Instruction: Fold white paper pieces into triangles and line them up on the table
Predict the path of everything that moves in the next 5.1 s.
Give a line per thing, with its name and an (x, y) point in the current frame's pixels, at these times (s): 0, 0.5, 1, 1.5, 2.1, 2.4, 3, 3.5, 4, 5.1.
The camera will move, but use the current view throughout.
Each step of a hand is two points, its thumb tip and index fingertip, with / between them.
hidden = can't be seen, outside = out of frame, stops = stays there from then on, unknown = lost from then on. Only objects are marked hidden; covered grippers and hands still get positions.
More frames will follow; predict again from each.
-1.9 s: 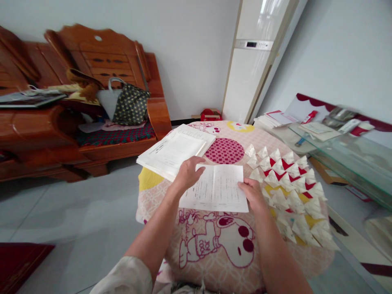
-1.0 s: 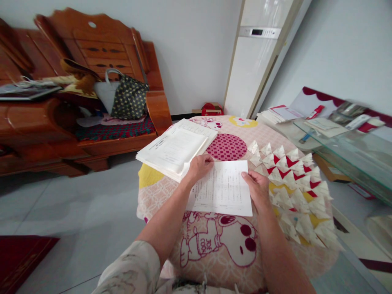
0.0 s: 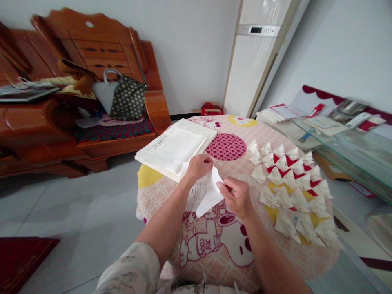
white printed paper sheet: (207, 193) (202, 196) (202, 196) (202, 196) (221, 192) (222, 197) (223, 196) (223, 196) (224, 197) (224, 191)
left hand: (209, 164)/(213, 166) (208, 166)/(211, 168) (208, 165)/(210, 167) (207, 166)/(210, 167) (210, 162)/(212, 164) (215, 162)/(217, 164) (218, 162)/(219, 164) (218, 161)/(220, 163) (218, 161)/(220, 163) (210, 181)/(215, 173)
right hand: (221, 183)/(229, 195) (213, 188)/(215, 199) (213, 189)/(216, 200) (213, 188)/(216, 200) (237, 173)/(239, 164) (239, 173)/(235, 168) (225, 163)/(222, 166) (225, 162)/(223, 166) (226, 163)/(227, 172) (239, 174)/(236, 171)

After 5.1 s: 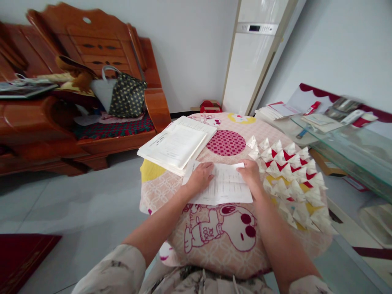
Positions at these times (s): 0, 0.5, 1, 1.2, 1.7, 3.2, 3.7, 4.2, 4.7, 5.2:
white printed paper sheet: (224, 185) (224, 185) (224, 185) (225, 185) (225, 185) (230, 186) (232, 185) (234, 186) (234, 187) (238, 190)
right hand: (238, 169)/(236, 166) (240, 169)/(239, 175) (240, 170)/(238, 175) (239, 169)/(240, 177) (241, 177)/(248, 185) (244, 187)/(247, 195) (244, 187)/(244, 191) (244, 194)/(243, 190) (245, 199)/(244, 187) (250, 200)/(248, 190)

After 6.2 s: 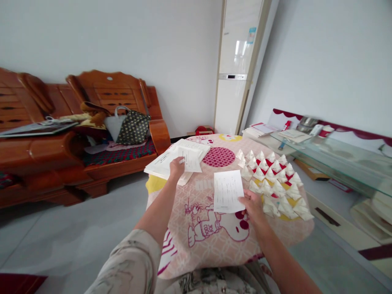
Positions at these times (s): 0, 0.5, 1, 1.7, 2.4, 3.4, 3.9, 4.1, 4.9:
white printed paper sheet: (228, 191) (229, 191) (229, 191) (231, 191) (229, 191) (216, 185) (217, 185) (220, 190) (220, 180)
left hand: (182, 163)/(184, 158) (190, 180)/(188, 172) (183, 170)/(182, 171) (196, 184)/(198, 175) (199, 180)/(201, 168) (209, 171)/(210, 168) (202, 161)/(209, 171) (214, 174)/(218, 174) (216, 171)/(215, 175)
right hand: (239, 198)/(237, 191) (239, 198)/(237, 192) (238, 198)/(237, 192) (240, 198)/(240, 192) (239, 196)/(237, 192) (227, 184)/(226, 181) (230, 180)/(231, 179) (230, 180)/(230, 180) (226, 179)/(224, 182)

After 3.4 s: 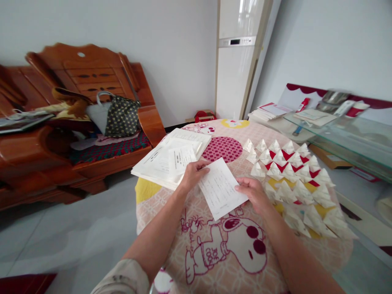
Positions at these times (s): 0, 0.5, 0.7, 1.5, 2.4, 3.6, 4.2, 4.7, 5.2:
white printed paper sheet: (220, 188) (222, 190) (225, 196) (225, 183) (222, 179) (225, 182) (227, 176) (225, 179) (223, 193)
left hand: (210, 170)/(212, 165) (201, 160)/(210, 171) (218, 178)/(222, 174) (220, 171)/(219, 175) (215, 168)/(215, 172) (219, 171)/(220, 178) (221, 175)/(216, 183) (219, 174)/(219, 175) (211, 193)/(213, 175)
right hand: (235, 187)/(232, 182) (238, 183)/(239, 180) (238, 183)/(238, 181) (234, 183)/(231, 186) (231, 185)/(232, 193) (233, 184)/(233, 192) (234, 183)/(233, 190) (234, 186)/(235, 195) (236, 186)/(239, 192)

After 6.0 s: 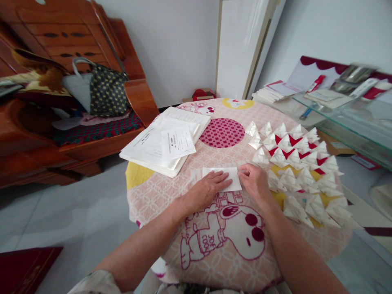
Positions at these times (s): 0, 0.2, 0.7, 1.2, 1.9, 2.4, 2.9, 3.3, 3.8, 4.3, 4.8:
left hand: (216, 189)/(232, 182) (215, 190)/(232, 182) (217, 189)/(232, 181) (220, 187)/(230, 182) (221, 189)/(231, 179) (213, 192)/(227, 176) (198, 176)/(211, 164) (213, 184)/(215, 166) (211, 185)/(211, 155) (211, 184)/(215, 160) (214, 176)/(219, 172)
right hand: (239, 173)/(237, 172) (240, 175)/(238, 180) (236, 180)/(235, 184) (230, 189)/(229, 193) (232, 188)/(233, 191) (233, 190)/(233, 193) (233, 189)/(233, 191) (242, 174)/(237, 177) (240, 177)/(235, 179) (236, 177)/(235, 181) (231, 182)/(232, 185)

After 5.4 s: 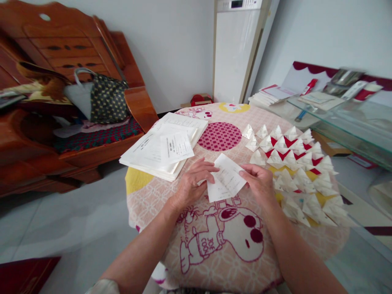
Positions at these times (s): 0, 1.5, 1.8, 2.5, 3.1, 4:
left hand: (210, 177)/(212, 185) (210, 190)/(215, 188) (214, 179)/(212, 181) (212, 178)/(211, 179) (218, 176)/(218, 176) (217, 178)/(217, 177)

